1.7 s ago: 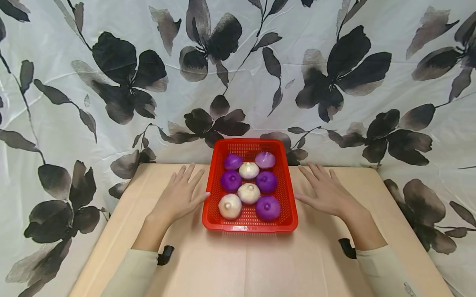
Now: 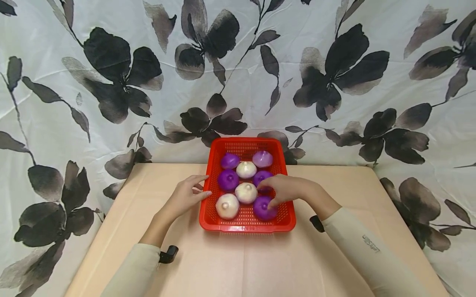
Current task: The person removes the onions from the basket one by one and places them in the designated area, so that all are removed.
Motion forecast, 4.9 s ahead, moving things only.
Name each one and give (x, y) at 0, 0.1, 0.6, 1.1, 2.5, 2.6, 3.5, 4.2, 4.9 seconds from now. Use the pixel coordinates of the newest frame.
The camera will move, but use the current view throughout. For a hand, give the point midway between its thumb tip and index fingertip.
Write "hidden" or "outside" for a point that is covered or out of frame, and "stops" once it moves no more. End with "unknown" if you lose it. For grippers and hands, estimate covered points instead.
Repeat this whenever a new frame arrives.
purple onion: (265, 208) (265, 208) (265, 208) (264, 211) (268, 199) (271, 193) (298, 161) (300, 166) (297, 171)
right hand: (261, 201) (261, 201) (261, 205) (259, 212) (265, 197) (268, 192) (302, 158) (304, 163) (301, 167)

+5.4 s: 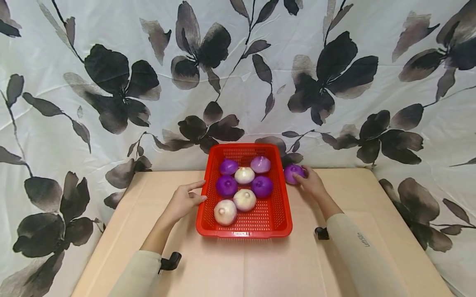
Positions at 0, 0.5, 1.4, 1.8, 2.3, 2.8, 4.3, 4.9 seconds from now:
white onion: (225, 212) (225, 212) (225, 212) (225, 212) (225, 212) (225, 212) (225, 208) (237, 190)
right hand: (299, 170) (299, 169) (271, 162) (245, 170) (227, 193) (219, 206) (221, 209) (233, 192)

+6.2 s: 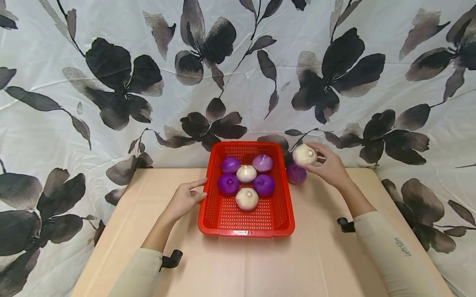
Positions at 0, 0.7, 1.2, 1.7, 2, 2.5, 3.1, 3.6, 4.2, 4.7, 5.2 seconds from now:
white onion: (304, 155) (322, 169) (320, 173) stops
right hand: (303, 155) (324, 166) (323, 170) (324, 171) (324, 171) (324, 171) (325, 172) (327, 171) (321, 156) (288, 160) (259, 173)

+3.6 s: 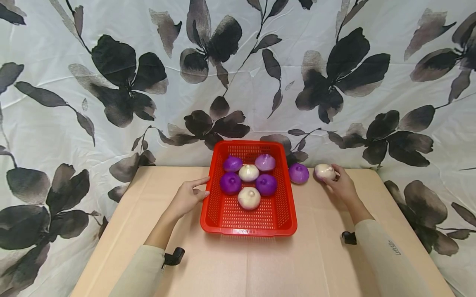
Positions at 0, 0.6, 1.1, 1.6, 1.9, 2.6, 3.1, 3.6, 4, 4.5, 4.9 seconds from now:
right hand: (329, 171) (324, 156) (292, 160) (262, 172) (251, 185) (244, 195) (243, 199) (243, 200) (241, 201) (240, 201) (247, 195)

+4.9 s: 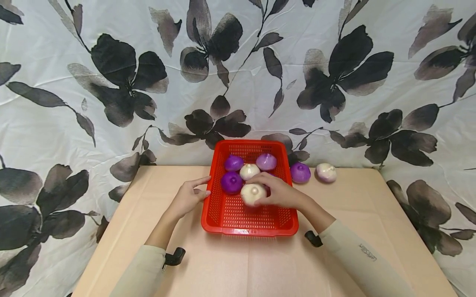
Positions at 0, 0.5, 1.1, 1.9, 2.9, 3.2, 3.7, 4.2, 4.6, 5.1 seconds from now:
white onion: (254, 194) (278, 182) (320, 165) (356, 166) (354, 174) stops
right hand: (248, 195) (276, 182) (321, 164) (359, 164) (361, 171) stops

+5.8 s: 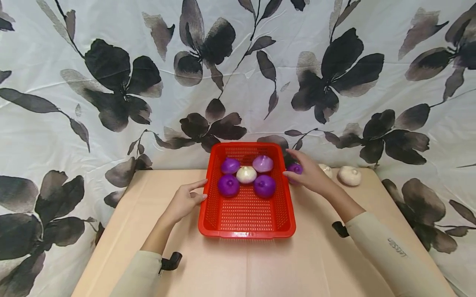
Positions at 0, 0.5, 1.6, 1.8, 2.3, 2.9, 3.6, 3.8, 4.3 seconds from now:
dark purple onion: (264, 186) (264, 186) (263, 191) (261, 192) (259, 194) (258, 195) (271, 180) (281, 177) (305, 181)
right hand: (285, 162) (259, 174) (257, 188) (255, 191) (253, 195) (251, 196) (266, 180) (278, 176) (305, 177)

